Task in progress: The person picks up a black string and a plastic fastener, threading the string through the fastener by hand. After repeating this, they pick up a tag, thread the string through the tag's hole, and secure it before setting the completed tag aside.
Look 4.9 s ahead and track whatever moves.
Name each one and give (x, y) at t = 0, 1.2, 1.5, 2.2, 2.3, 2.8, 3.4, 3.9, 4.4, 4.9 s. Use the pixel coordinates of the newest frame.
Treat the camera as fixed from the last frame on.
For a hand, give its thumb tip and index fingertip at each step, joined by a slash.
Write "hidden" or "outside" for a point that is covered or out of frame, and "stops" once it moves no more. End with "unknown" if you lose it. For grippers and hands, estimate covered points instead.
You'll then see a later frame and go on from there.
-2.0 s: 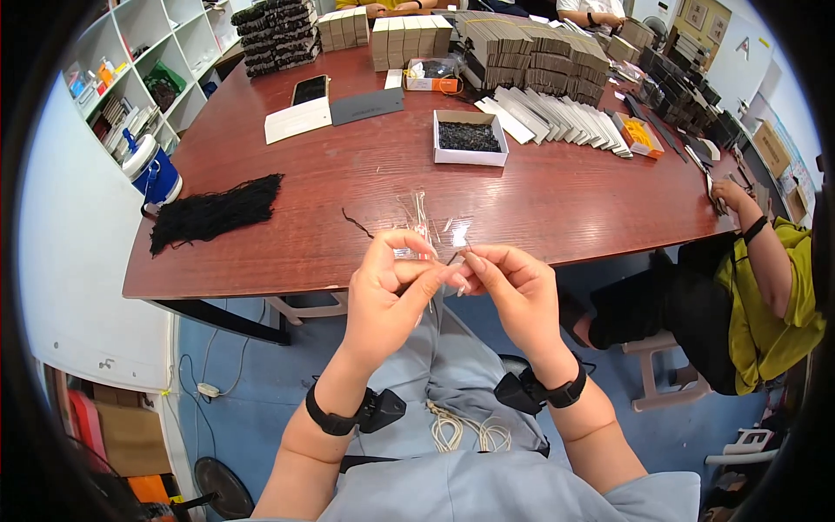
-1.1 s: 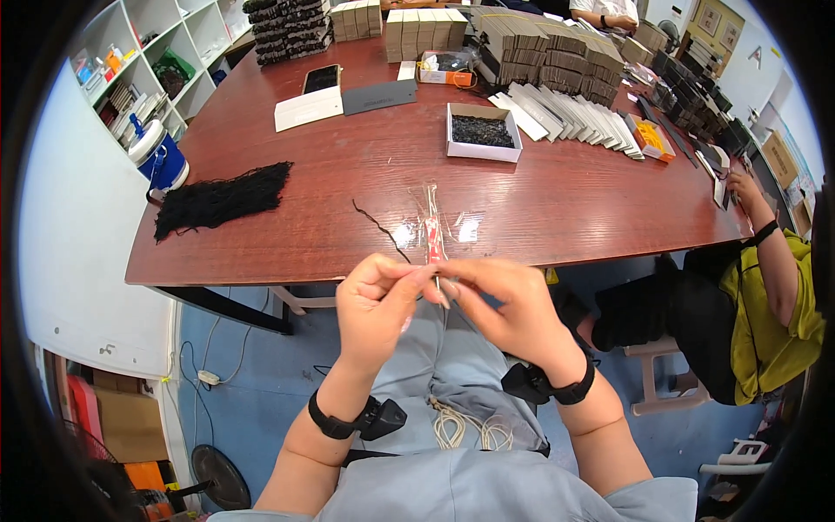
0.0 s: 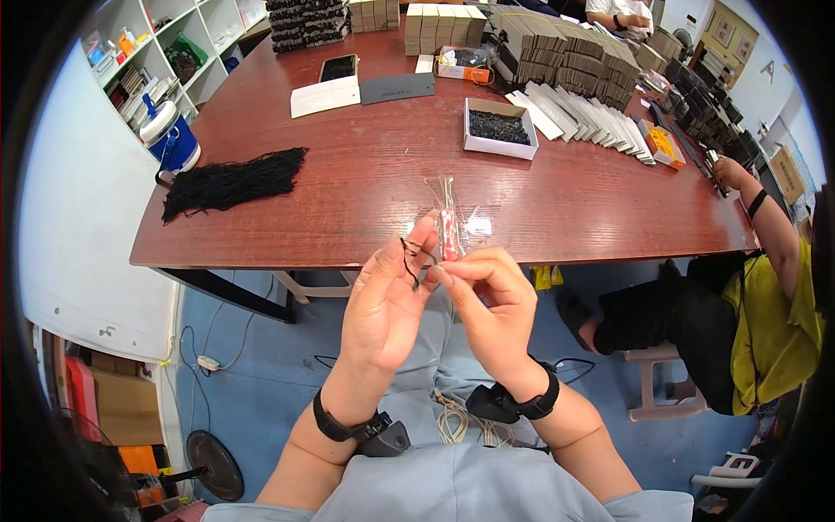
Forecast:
black string: (411, 270) (465, 276) (462, 288) (484, 309) (496, 261) (482, 312) (488, 311) (463, 350) (487, 282) (481, 278)
left hand: (385, 242)/(409, 236) (443, 270)/(446, 275) (456, 276)/(459, 279) (474, 273)/(478, 268) (475, 278)/(475, 266) (473, 302)/(479, 270) (472, 299)/(482, 315) (465, 326)/(472, 339) (453, 298)/(463, 279) (448, 289)/(454, 277)
right hand: (441, 280)/(443, 270) (487, 280)/(485, 258) (476, 291)/(475, 269) (507, 253)/(499, 258) (526, 241)/(514, 250) (494, 280)/(488, 279) (495, 275)/(480, 286) (497, 351)/(486, 341) (544, 237)/(502, 257) (542, 242)/(511, 262)

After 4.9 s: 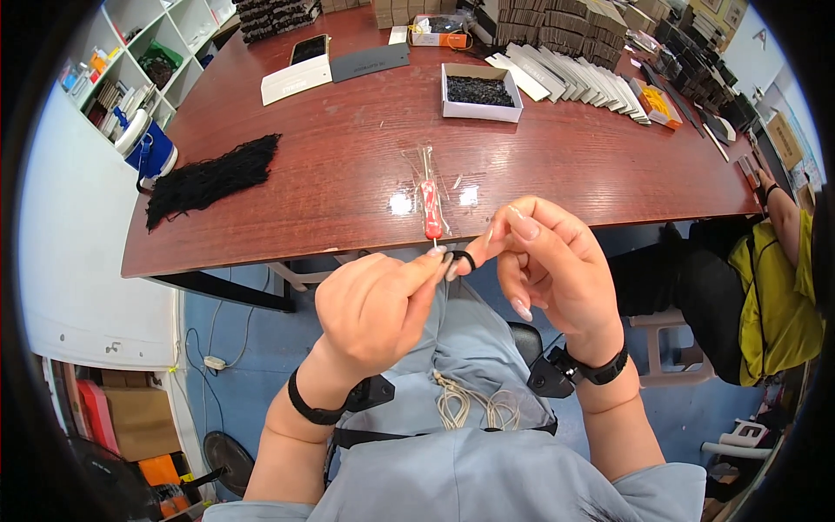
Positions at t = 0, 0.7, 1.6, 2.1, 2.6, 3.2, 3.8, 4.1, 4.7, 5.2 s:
black string: (462, 256) (463, 259) (447, 269) (457, 278) (443, 277) (447, 266) (442, 269) (443, 273) (432, 268) (434, 239)
left hand: (428, 270)/(433, 256) (427, 272)/(428, 262) (431, 279)/(434, 261) (429, 314)/(451, 271) (426, 279)/(438, 245) (424, 273)/(434, 235) (422, 280)/(429, 252) (417, 258)/(416, 257) (396, 248)/(389, 241) (391, 235)/(390, 233)
right hand: (528, 211)/(495, 235) (507, 194)/(474, 233) (459, 272)/(439, 244) (471, 267)/(454, 250) (481, 269)/(448, 231) (450, 292)/(449, 260) (468, 274)/(457, 274) (461, 286)/(450, 289) (465, 285)/(449, 291) (494, 238)/(444, 258)

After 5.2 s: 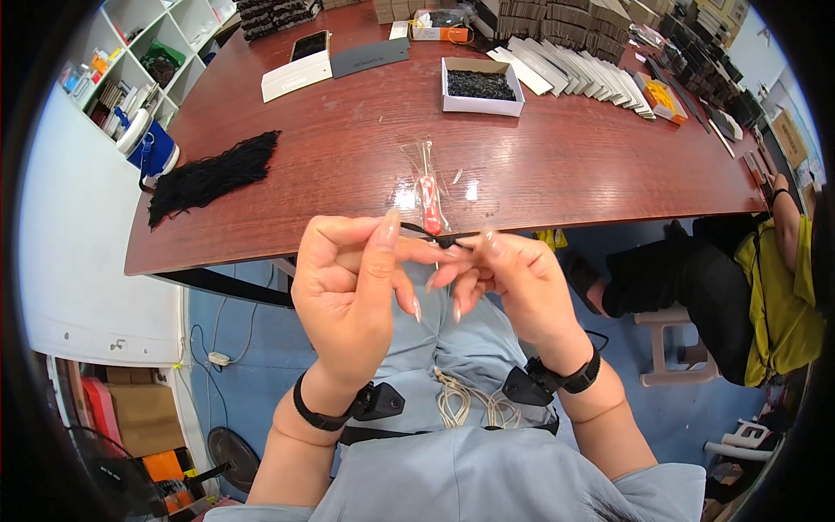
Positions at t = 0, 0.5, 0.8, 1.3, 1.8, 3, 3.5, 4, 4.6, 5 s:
black string: (431, 235) (432, 237) (423, 261) (444, 247) (358, 203) (392, 239) (445, 203) (571, 235) (578, 241) (579, 239)
light gray paper tag: (296, 80) (296, 80) (296, 80) (296, 80) (296, 80) (296, 80) (296, 80) (301, 74) (374, 60) (383, 58)
left hand: (385, 231)/(384, 229) (405, 233)/(406, 232) (384, 236)/(376, 237) (405, 262)/(410, 258) (357, 209)/(397, 187) (397, 221)/(406, 238) (358, 110)/(357, 107) (306, 78)/(307, 77) (368, 66)/(372, 58) (373, 69)/(374, 52)
right hand: (492, 234)/(442, 255) (454, 242)/(426, 251) (443, 297)/(448, 309) (475, 224)/(493, 276) (484, 90)/(493, 82) (418, 261)/(420, 221) (465, 207)/(460, 246) (590, 241)/(580, 269) (595, 249)/(583, 275) (595, 248)/(584, 273)

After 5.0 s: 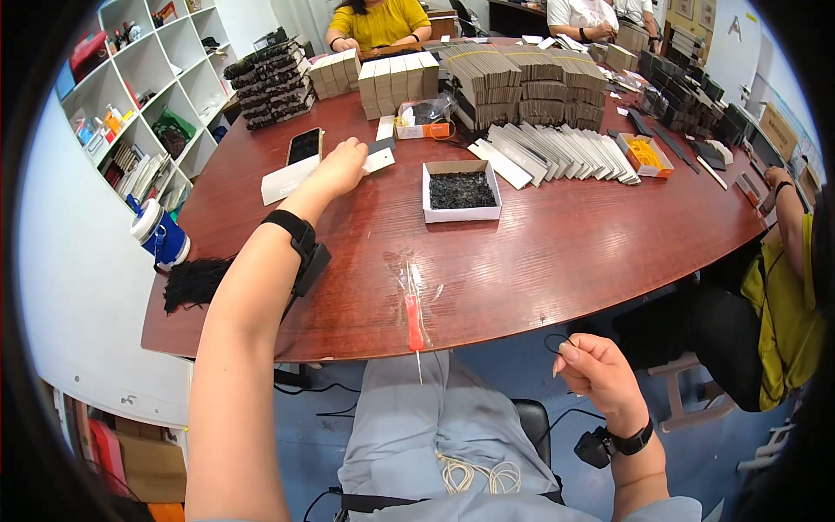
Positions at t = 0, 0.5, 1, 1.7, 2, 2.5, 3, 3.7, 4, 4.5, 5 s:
black string: (553, 341) (550, 343) (531, 352) (499, 367) (446, 361) (433, 355) (443, 368) (433, 389) (437, 393) (477, 382) (474, 374)
light gray paper tag: (369, 163) (370, 168) (372, 173) (420, 404) (424, 397) (423, 386) (425, 367) (432, 410) (430, 410) (429, 426) (433, 436)
left hand: (361, 173)/(361, 155) (361, 176)/(363, 156) (366, 178)/(365, 159) (420, 392)/(432, 386) (424, 391)/(438, 380) (427, 382)/(439, 368) (423, 366)/(432, 353) (430, 410)/(435, 406) (429, 412)/(435, 404) (431, 421)/(447, 416) (436, 426)/(452, 424)

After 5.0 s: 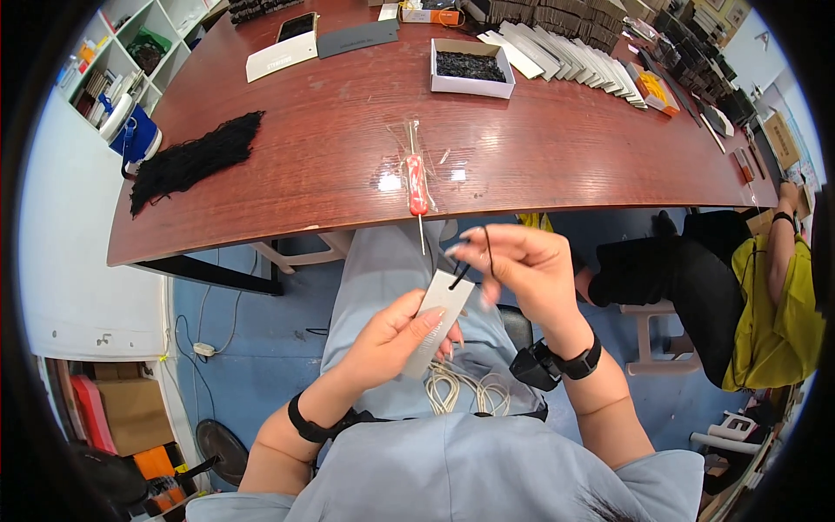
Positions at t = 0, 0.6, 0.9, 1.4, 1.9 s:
black string: (487, 245) (491, 213) (333, 207) (473, 8) hidden
light gray paper tag: (436, 322) (433, 346) (345, 248) (515, 37) (504, 49)
left hand: (437, 312)/(453, 312) (429, 336)/(448, 330) (319, 235)/(345, 213) (305, 249)/(340, 233) (315, 248)/(345, 245)
right hand: (484, 257)/(468, 231) (522, 168)/(511, 147) (400, 298)/(408, 291) (519, 45)/(534, 58) (522, 65)/(546, 64)

